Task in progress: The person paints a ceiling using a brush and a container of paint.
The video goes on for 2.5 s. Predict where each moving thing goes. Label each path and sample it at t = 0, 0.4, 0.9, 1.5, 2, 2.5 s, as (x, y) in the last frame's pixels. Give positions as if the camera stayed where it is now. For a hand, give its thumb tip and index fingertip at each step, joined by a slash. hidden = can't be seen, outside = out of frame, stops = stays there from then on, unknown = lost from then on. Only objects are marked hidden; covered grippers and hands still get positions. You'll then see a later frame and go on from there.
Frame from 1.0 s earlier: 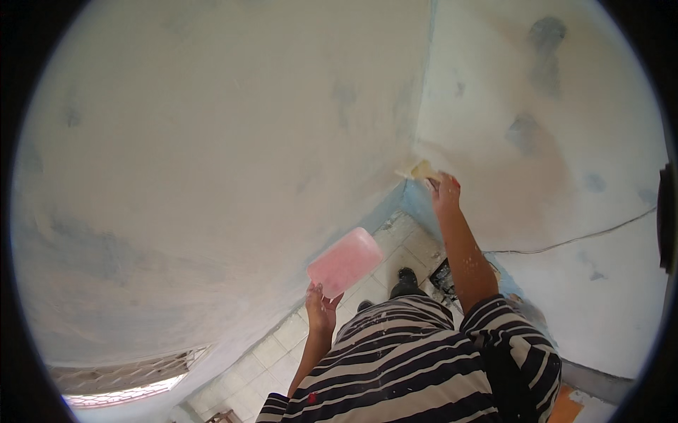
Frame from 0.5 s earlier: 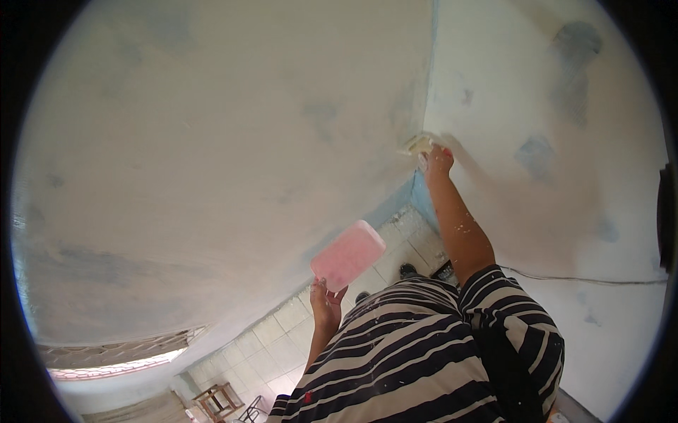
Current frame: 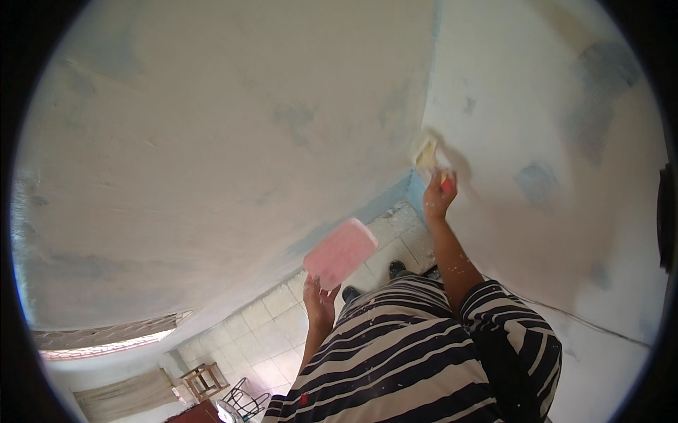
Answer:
yellow paintbrush: (428, 159) (405, 145) (413, 177) (416, 87) (351, 175) (288, 113)
pink plastic paint container: (340, 253) (330, 264) (329, 258) (328, 263) (301, 277) (278, 281)
left hand: (314, 278)/(317, 269) (304, 287)/(309, 279) (305, 284)/(307, 274) (305, 286)/(310, 278) (275, 294)/(286, 288) (253, 293)/(263, 288)
right hand: (437, 171)/(438, 171) (410, 153)/(412, 150) (421, 184)/(422, 181) (458, 117)/(456, 111) (381, 184)/(379, 178) (333, 138)/(336, 131)

